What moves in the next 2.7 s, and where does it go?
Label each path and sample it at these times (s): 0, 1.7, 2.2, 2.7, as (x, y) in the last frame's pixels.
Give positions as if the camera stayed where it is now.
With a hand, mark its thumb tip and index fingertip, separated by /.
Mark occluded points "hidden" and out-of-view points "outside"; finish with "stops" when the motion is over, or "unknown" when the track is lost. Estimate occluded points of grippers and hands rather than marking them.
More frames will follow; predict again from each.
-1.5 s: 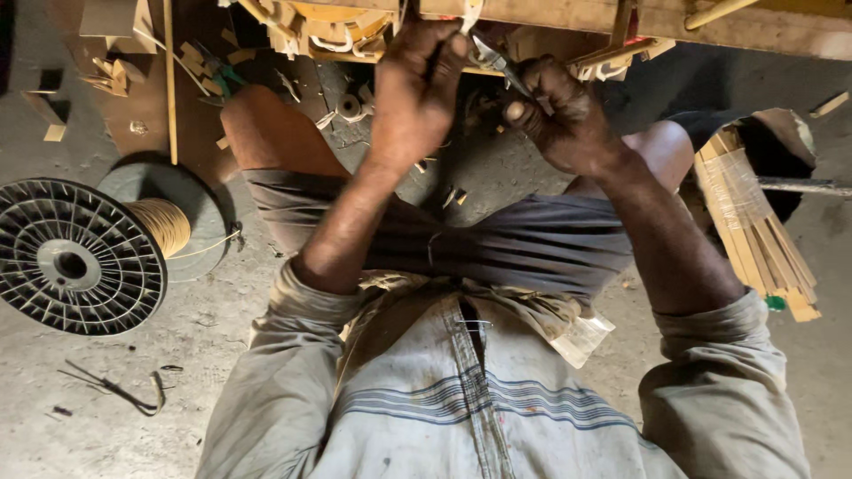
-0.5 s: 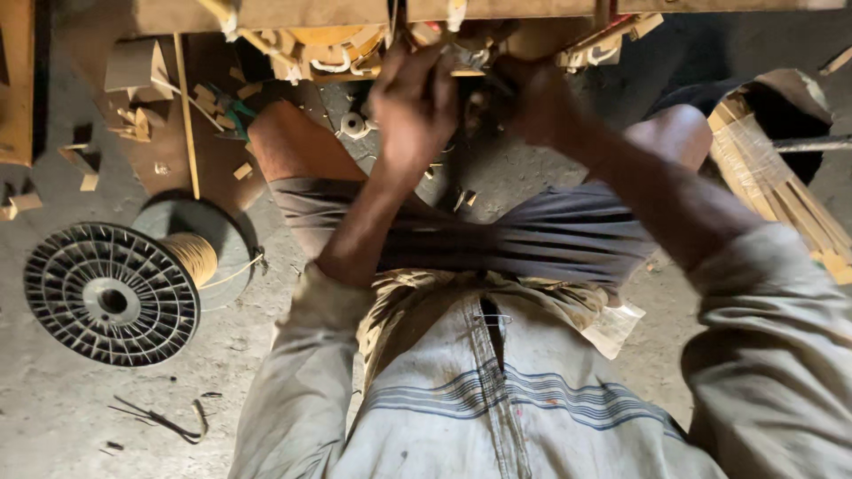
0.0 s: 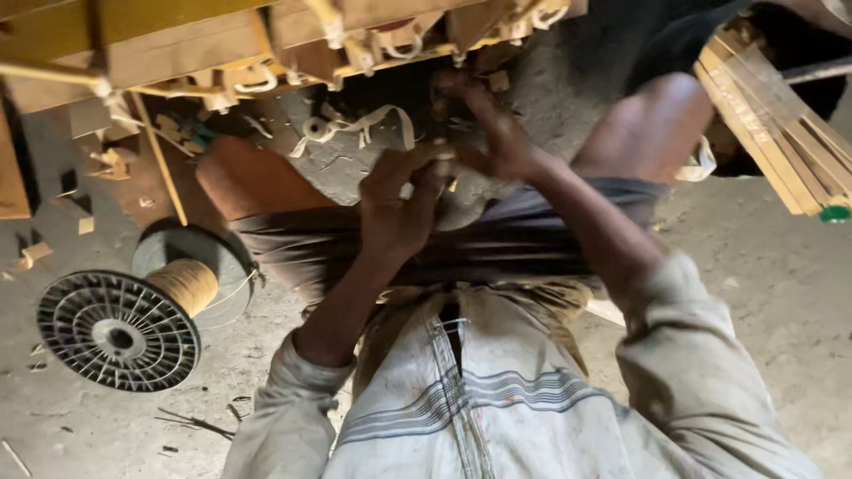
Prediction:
roll of white cloth tape: (315, 129) (318, 128) (346, 118) (380, 106)
left hand: (446, 165)/(444, 148) (467, 23)/(471, 24) unknown

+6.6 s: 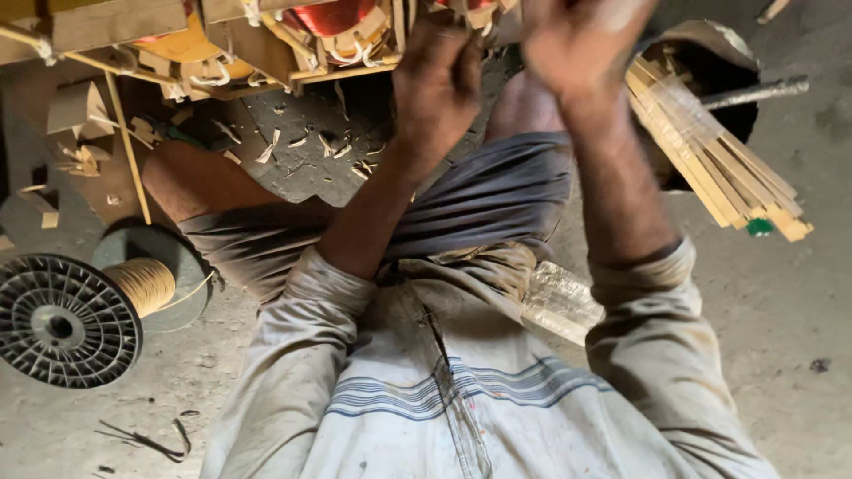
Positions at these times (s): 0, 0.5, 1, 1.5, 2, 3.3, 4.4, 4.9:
roll of white cloth tape: hidden hidden hidden (439, 114) (441, 99) hidden (485, 82) (460, 60)
left hand: (468, 47)/(464, 40) (467, 49)/(464, 37) (471, 57)/(469, 32) (452, 15)/(454, 28) (451, 22)/(452, 10) (463, 26)/(438, 6) outside (467, 1)/(476, 0)

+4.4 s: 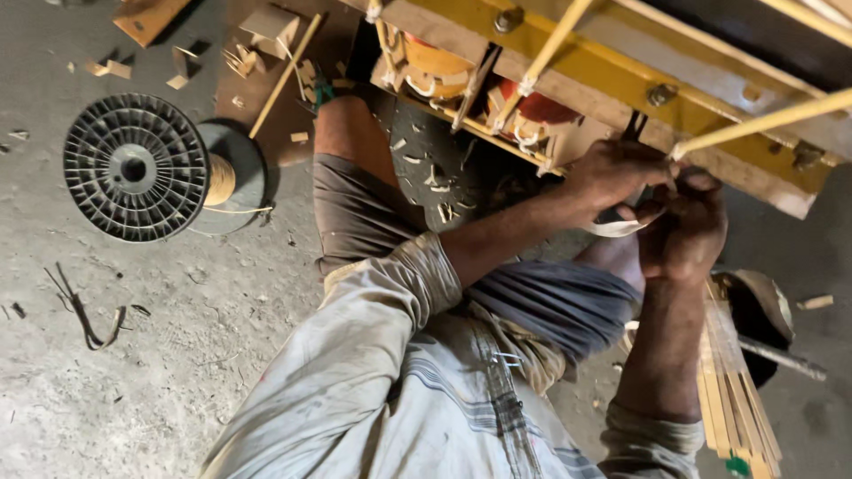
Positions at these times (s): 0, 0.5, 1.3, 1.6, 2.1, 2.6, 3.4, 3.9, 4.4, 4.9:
metal cutting pliers: hidden hidden hidden hidden hidden hidden hidden (608, 282) (664, 207) (660, 195)
roll of white cloth tape: (612, 228) (613, 204) (598, 223) (635, 218) (634, 214) hidden hidden hidden hidden hidden
left hand: (665, 172)/(668, 171) (642, 169)/(644, 172) (621, 180)/(624, 177) (622, 165)/(632, 157) (640, 196)/(651, 183) (649, 208)/(640, 194) (643, 177)/(639, 184) (641, 180)/(645, 183) (636, 176)/(634, 191) (638, 173)/(649, 181)
right hand: (666, 194)/(678, 178) (658, 192)/(670, 180) (651, 181)/(654, 170) (690, 169)/(687, 159) unknown

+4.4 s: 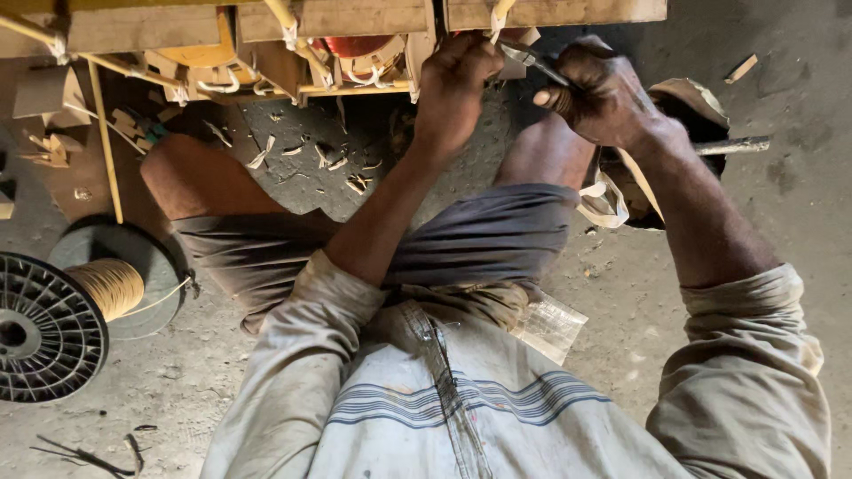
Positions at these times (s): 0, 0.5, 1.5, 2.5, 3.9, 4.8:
metal cutting pliers: (538, 64) (526, 54) (575, 10) hidden hidden hidden
roll of white cloth tape: hidden hidden hidden (416, 203) hidden (462, 161)
left hand: (489, 48)/(498, 65) (490, 44)/(508, 45) (445, 146)/(445, 137) (382, 163)/(380, 154) (393, 81)/(391, 52) (399, 79)/(388, 58)
right hand: (534, 105)/(560, 89) (534, 98)/(566, 81) (599, 50)/(612, 11) (418, 169)/(422, 151) (430, 92)/(424, 92) (421, 80)/(413, 88)

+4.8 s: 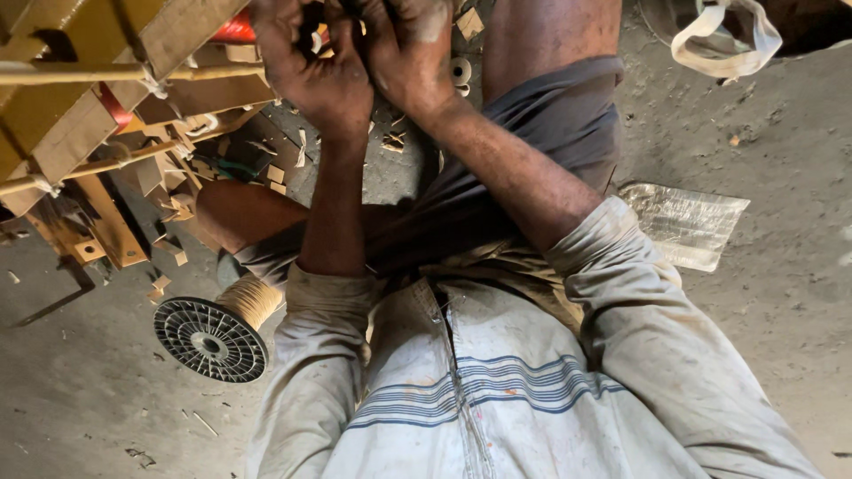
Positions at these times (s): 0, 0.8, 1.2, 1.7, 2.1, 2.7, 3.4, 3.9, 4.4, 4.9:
roll of white cloth tape: (459, 72) (403, 83) (434, 100) (406, 102) (407, 33) outside outside outside hidden hidden
right hand: outside/(357, 11) outside outside outside (426, 79)/(421, 73) (425, 25)/(424, 11) outside outside (391, 2)/outside (403, 24)/outside

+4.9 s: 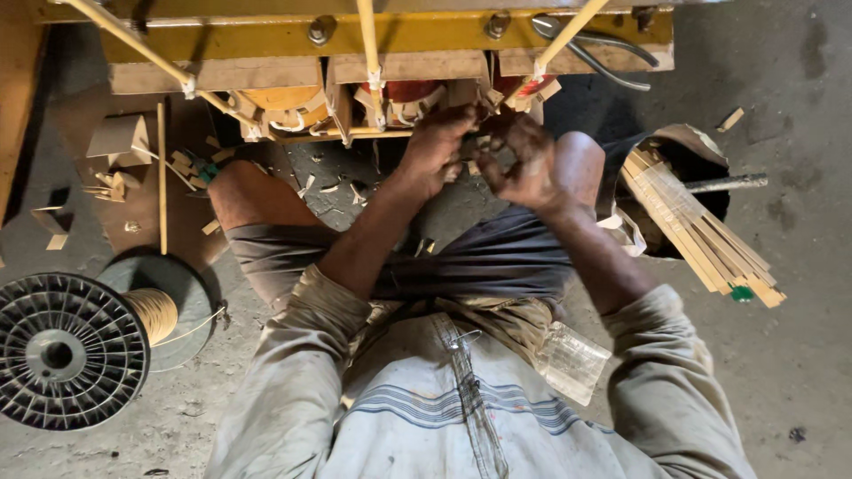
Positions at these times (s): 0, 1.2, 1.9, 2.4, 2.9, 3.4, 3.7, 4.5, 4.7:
metal cutting pliers: (583, 45) (583, 45) (583, 45) hidden hidden hidden (520, 160) (503, 137) (497, 137)
left hand: (469, 117)/(475, 113) (469, 124)/(474, 118) (451, 110)/(445, 101) (467, 127)/(461, 117) (480, 109)/(457, 88) (449, 123)/(450, 115) (464, 123)/(471, 122) (477, 130)/(473, 116) (480, 135)/(476, 117)
right hand: (487, 150)/(489, 132) (487, 126)/(483, 109) (519, 99)/(511, 88) (502, 145)/(497, 137) (572, 150)/(579, 113) (565, 187)/(572, 179) (502, 198)/(521, 190) (494, 159)/(508, 151) (490, 166)/(503, 144)

